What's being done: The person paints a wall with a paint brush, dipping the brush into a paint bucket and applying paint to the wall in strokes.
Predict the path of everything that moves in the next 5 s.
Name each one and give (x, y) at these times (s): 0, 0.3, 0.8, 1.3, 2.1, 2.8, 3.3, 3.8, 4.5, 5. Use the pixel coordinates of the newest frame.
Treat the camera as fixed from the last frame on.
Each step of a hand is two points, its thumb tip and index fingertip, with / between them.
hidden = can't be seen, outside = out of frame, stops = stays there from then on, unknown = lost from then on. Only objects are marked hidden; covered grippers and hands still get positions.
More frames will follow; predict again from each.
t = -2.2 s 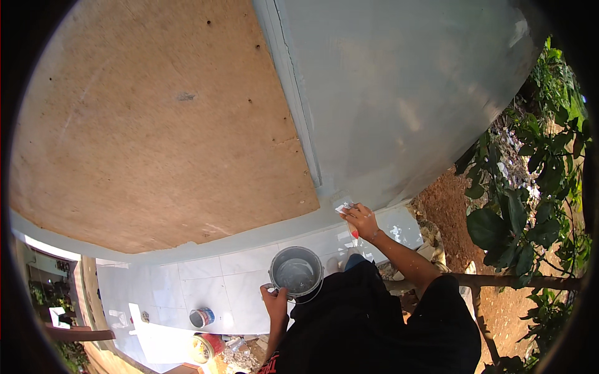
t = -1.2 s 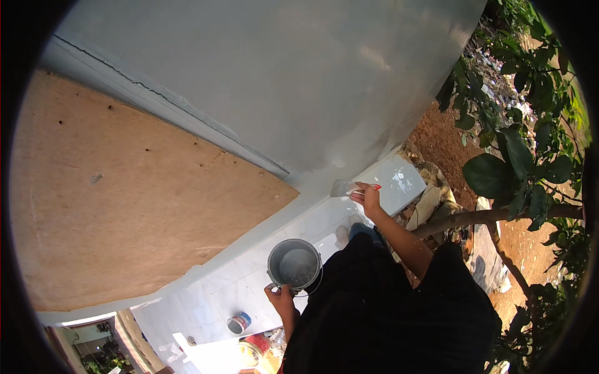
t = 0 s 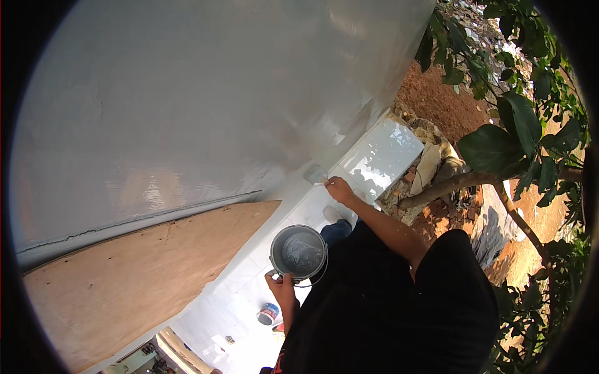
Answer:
wide paint brush with red-tipped handle: (322, 179) (306, 189) (315, 186) (330, 183) (315, 188) (309, 184) (307, 188) (310, 187) (331, 186) (324, 189)
small gray paint bucket: (299, 253) (294, 259) (285, 267) (283, 268) (280, 270) (282, 269) (284, 271) stops
left hand: (289, 273)/(278, 270) (285, 279)/(272, 274) (275, 285)/(263, 281) (270, 285)/(260, 280) (270, 288)/(258, 282) (271, 289)/(259, 283) (272, 289)/(260, 283) stops
right hand: (326, 187)/(328, 190) (317, 196)/(318, 197) (323, 192)/(326, 200) (334, 188)/(334, 191) (322, 198)/(322, 203) (316, 196)/(315, 198) (315, 197)/(313, 191) (315, 195)/(317, 202) (332, 191)/(333, 192) (324, 193)/(324, 197)

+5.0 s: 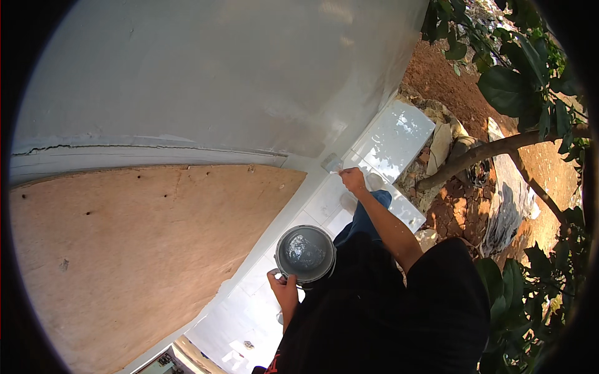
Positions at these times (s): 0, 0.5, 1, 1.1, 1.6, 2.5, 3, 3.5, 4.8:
wide paint brush with red-tipped handle: (337, 166) (323, 163) (321, 163) (317, 162) (345, 195) (359, 165) (364, 152) (387, 109) (375, 88)
small gray paint bucket: (305, 254) (305, 253) (306, 251) (306, 252) (317, 232) (347, 183) (352, 169) (352, 173) (341, 182)
left hand: (293, 275)/(280, 270) (293, 275)/(280, 270) (295, 271)/(282, 267) (296, 271)/(283, 268) (306, 251)/(293, 246) (344, 202)/(329, 196) (343, 187)/(330, 185) (344, 191)/(332, 191) (333, 200)/(320, 199)
right hand: (338, 170)/(338, 175) (331, 171)/(332, 177) (328, 170)/(329, 177) (326, 173)/(323, 180) (365, 198)/(361, 199) (343, 191)/(345, 184) (379, 152)/(375, 151) (394, 113)/(392, 117) (385, 98)/(382, 102)

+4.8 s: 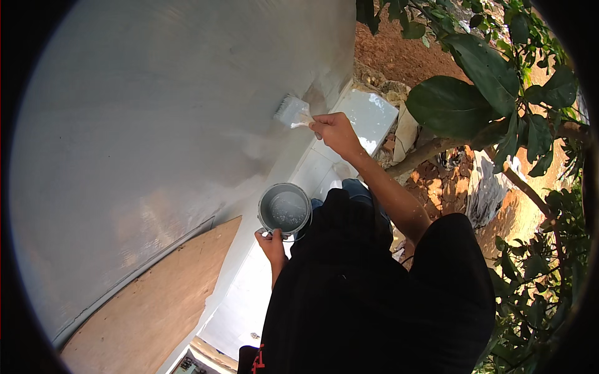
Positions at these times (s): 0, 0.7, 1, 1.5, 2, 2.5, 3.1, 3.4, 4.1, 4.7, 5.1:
wide paint brush with red-tipped handle: (300, 116) (310, 123) (304, 107) (252, 77) (323, 127) (271, 61) (324, 116) (313, 96) (241, 15) (326, 132) (313, 128)
small gray paint bucket: (285, 209) (280, 218) (281, 215) (285, 208) (285, 210) (289, 206) (287, 208) (288, 208) (290, 201) (283, 221) (278, 223)
left hand: (278, 230)/(267, 229) (275, 238)/(265, 238) (275, 236)/(265, 235) (278, 227)/(268, 225) (278, 229)/(268, 228) (283, 225)/(273, 225) (282, 226)/(273, 225) (282, 225)/(272, 224) (283, 216)/(273, 215) (280, 238)/(271, 237) (277, 242)/(269, 240)
right hand: (313, 126)/(311, 130) (319, 129)/(322, 131) (312, 115)/(316, 122) (281, 97)/(269, 93) (325, 130)/(329, 132) (294, 81)/(296, 98) (330, 120)/(331, 123) (319, 99)/(325, 104) (274, 36)/(265, 46) (332, 135)/(335, 137) (323, 132)/(324, 133)

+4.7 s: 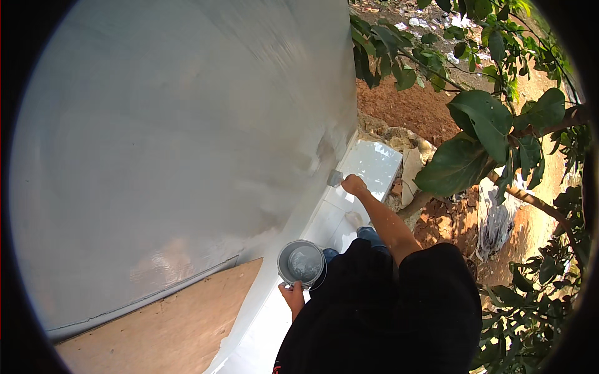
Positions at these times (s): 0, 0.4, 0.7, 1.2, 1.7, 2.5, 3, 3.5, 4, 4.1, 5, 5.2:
wide paint brush with red-tipped handle: (338, 180) (326, 176) (319, 173) (321, 183) (316, 189) (305, 188) (316, 196) (312, 205) (314, 200) (315, 199) (281, 173) (262, 143)
small gray paint bucket: (301, 264) (297, 266) (298, 268) (297, 271) (296, 265) (297, 267) (297, 267) (293, 272) (297, 271) (297, 270) (304, 257) (306, 251)
left hand: (299, 280)/(290, 280) (296, 283)/(288, 283) (296, 285)/(289, 285) (296, 285)/(290, 285) (297, 282)/(290, 284) (298, 282)/(292, 285) (295, 284)/(289, 285) (293, 288)/(287, 289) (294, 288)/(287, 288) (294, 286)/(287, 286) (301, 274)/(295, 276) (304, 268)/(297, 270)
right hand: (343, 182)/(347, 183) (336, 179)/(336, 181) (329, 177)/(330, 178) (328, 187)/(328, 187) (325, 195)/(325, 198) (319, 196)/(319, 200) (328, 202)/(325, 198) (321, 209)/(320, 208) (319, 206)/(319, 206) (318, 203)/(320, 204) (296, 187)/(292, 195) (283, 175)/(273, 167)

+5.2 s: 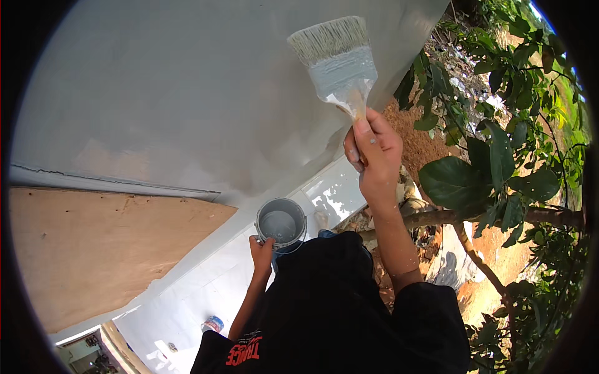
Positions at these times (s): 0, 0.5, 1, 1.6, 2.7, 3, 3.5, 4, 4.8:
wide paint brush with red-tipped handle: (348, 89) (330, 170) (311, 202) (294, 201) (293, 192) (303, 188) (315, 186) (346, 166) (344, 152)
small gray paint bucket: (281, 223) (284, 222) (289, 214) (292, 211) (292, 201) (293, 201) (298, 198) (285, 206) (274, 218)
left hand: (272, 239)/(264, 238) (274, 237)/(265, 235) (277, 230)/(267, 225) (290, 224)/(275, 219) (289, 215)/(277, 212) (285, 216)/(275, 215) (287, 212)/(277, 213) (275, 222)/(266, 222) (264, 233)/(255, 232)
right hand: (354, 123)/(340, 114) (337, 176)/(333, 181) (329, 210)/(323, 205) (299, 203)/(301, 201) (294, 190)/(300, 190) (316, 180)/(313, 183) (322, 184)/(320, 185) (360, 168)/(354, 167) (349, 155)/(347, 154)

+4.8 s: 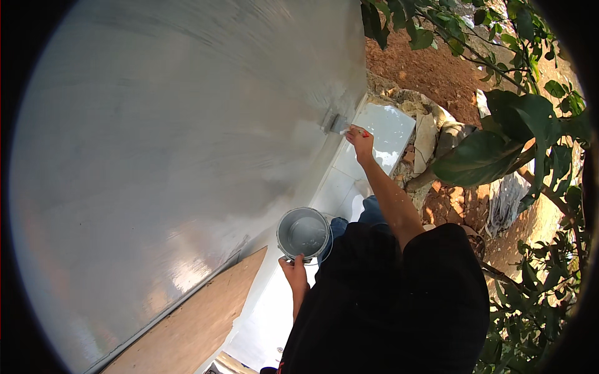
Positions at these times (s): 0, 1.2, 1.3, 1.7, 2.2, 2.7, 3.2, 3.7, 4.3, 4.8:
wide paint brush with red-tipped handle: (345, 127) (340, 103) (337, 92) (325, 81) (353, 120) (341, 87) outside (350, 125) (332, 112) outside
right hand: (352, 128)/(350, 126) (351, 103)/(347, 100) (353, 94)/(347, 89) (356, 91)/(340, 81) (360, 119)/(357, 117) (353, 88)/(348, 86) outside (365, 126)/(361, 121) (344, 112)/(340, 106) outside

